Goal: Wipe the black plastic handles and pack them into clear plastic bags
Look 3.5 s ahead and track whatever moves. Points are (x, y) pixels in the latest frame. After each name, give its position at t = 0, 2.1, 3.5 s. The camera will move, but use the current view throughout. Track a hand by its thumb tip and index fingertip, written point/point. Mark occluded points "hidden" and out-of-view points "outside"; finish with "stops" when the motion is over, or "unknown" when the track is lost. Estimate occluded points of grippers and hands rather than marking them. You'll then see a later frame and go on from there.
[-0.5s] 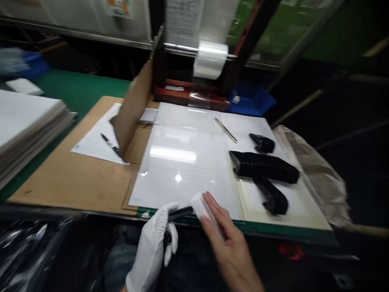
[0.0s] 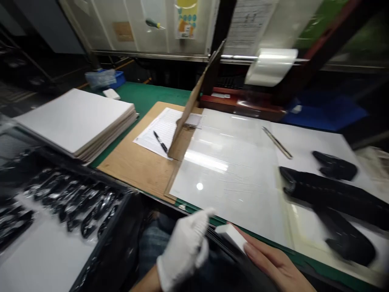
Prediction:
white sponge pad: (231, 237) (212, 249) (195, 164)
black plastic handle: (211, 235) hidden (192, 224)
left hand: (215, 215)/(221, 219) (241, 251)/(230, 240) (201, 223)/(196, 203)
right hand: (241, 242)/(228, 231) (252, 285)/(231, 251) (205, 175)/(204, 162)

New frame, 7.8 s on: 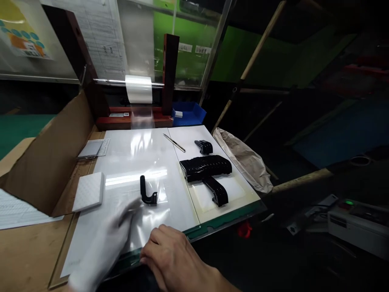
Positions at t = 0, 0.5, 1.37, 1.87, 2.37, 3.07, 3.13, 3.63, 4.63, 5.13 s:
white sponge pad: (89, 191) (89, 191) (89, 191) (89, 191) (89, 191) (84, 230) (119, 222) (132, 257) (132, 262) (139, 239)
black plastic handle: hidden hidden hidden (212, 202) (129, 277) outside outside outside outside (120, 282)
clear plastic bag film: (148, 191) (144, 173) (146, 166) stops
left hand: (140, 209)/(141, 200) (135, 184)/(136, 192) (172, 214)/(164, 209) (217, 204)/(213, 209) unknown
right hand: (142, 258)/(145, 263) (152, 180)/(151, 175) (189, 224)/(181, 218) (234, 224)/(226, 218) (151, 252)/(153, 267) (82, 225)/(79, 219) (102, 218)/(101, 209) (121, 282)/(116, 259) (127, 281)/(115, 272) (128, 266)/(120, 258)

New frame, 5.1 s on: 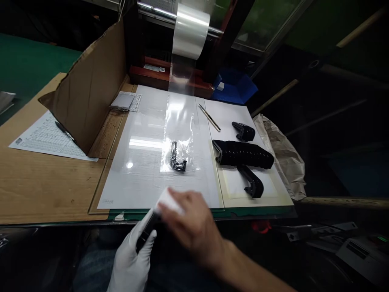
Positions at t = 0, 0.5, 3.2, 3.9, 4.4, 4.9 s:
white sponge pad: (170, 202) (179, 189) (173, 206) (174, 208) (178, 211) (167, 256)
black plastic handle: (148, 230) (150, 223) (147, 213) (158, 231) (152, 234) hidden
left hand: (152, 230)/(150, 215) (156, 228)/(151, 211) (120, 207)/(150, 202) (162, 211)/(167, 212) (168, 223)/(163, 206) unknown
right hand: (164, 224)/(156, 214) (174, 204)/(167, 193) (170, 226)/(169, 202) (182, 214)/(170, 200) (183, 219)/(172, 203) (179, 277)/(165, 245)

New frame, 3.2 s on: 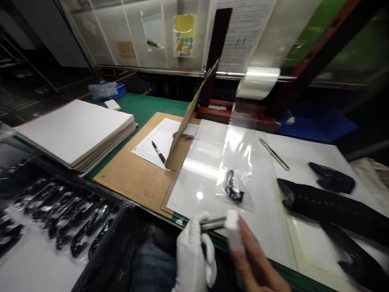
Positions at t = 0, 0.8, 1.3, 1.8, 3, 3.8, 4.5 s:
white sponge pad: (233, 230) (224, 233) (224, 235) (216, 263) (223, 218) (194, 167) (194, 167)
black plastic handle: (211, 225) (211, 249) (204, 248) hidden (195, 242) (184, 234) hidden
left hand: (198, 210)/(209, 218) (219, 231)/(222, 235) (225, 246)/(215, 229) unknown
right hand: (231, 247)/(230, 224) (240, 243)/(230, 222) (244, 248)/(233, 225) (252, 291)/(235, 256) (218, 242)/(209, 225) (223, 193)/(218, 180) outside

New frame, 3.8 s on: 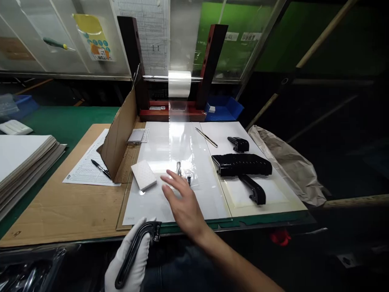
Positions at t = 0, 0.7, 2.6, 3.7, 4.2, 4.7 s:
black plastic handle: (181, 172) (181, 172) (181, 172) (181, 172) (183, 201) (182, 204)
black plastic handle: (137, 247) (349, 204) (195, 159) (183, 161) (183, 178) (183, 180)
clear plastic bag film: (179, 148) (179, 148) (179, 148) (181, 152) (185, 164) (185, 164)
slim utility knife: (207, 137) (207, 137) (207, 137) (207, 137) (201, 132) (205, 127)
left hand: (146, 237)/(140, 221) (385, 202)/(366, 226) (190, 201)/(191, 195) (176, 188)/(173, 192) (190, 184)/(190, 166) (192, 180)/(186, 155)
right hand: (164, 189)/(160, 179) (265, 222)/(264, 220) (199, 151)/(195, 149) (197, 188)/(196, 193) (204, 138)/(202, 139) (208, 128)/(209, 129)

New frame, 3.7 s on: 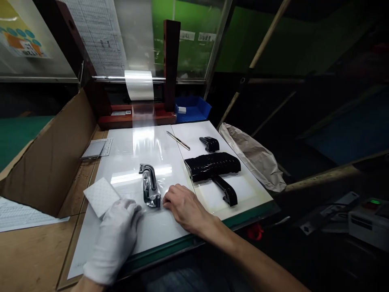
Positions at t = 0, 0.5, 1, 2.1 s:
black plastic handle: (149, 195) (152, 221) stops
black plastic handle: (150, 174) (151, 192) stops
clear plastic bag film: (148, 162) (152, 177) (151, 177) (152, 184)
slim utility knife: (178, 140) (172, 136) (177, 130) (164, 147)
left hand: (141, 208)/(139, 213) (156, 201)/(156, 179) (157, 196)/(150, 167) (147, 165)/(140, 144)
right hand: (166, 203)/(166, 209) (171, 144)/(170, 145) (177, 132)/(178, 132) (157, 157)/(159, 158)

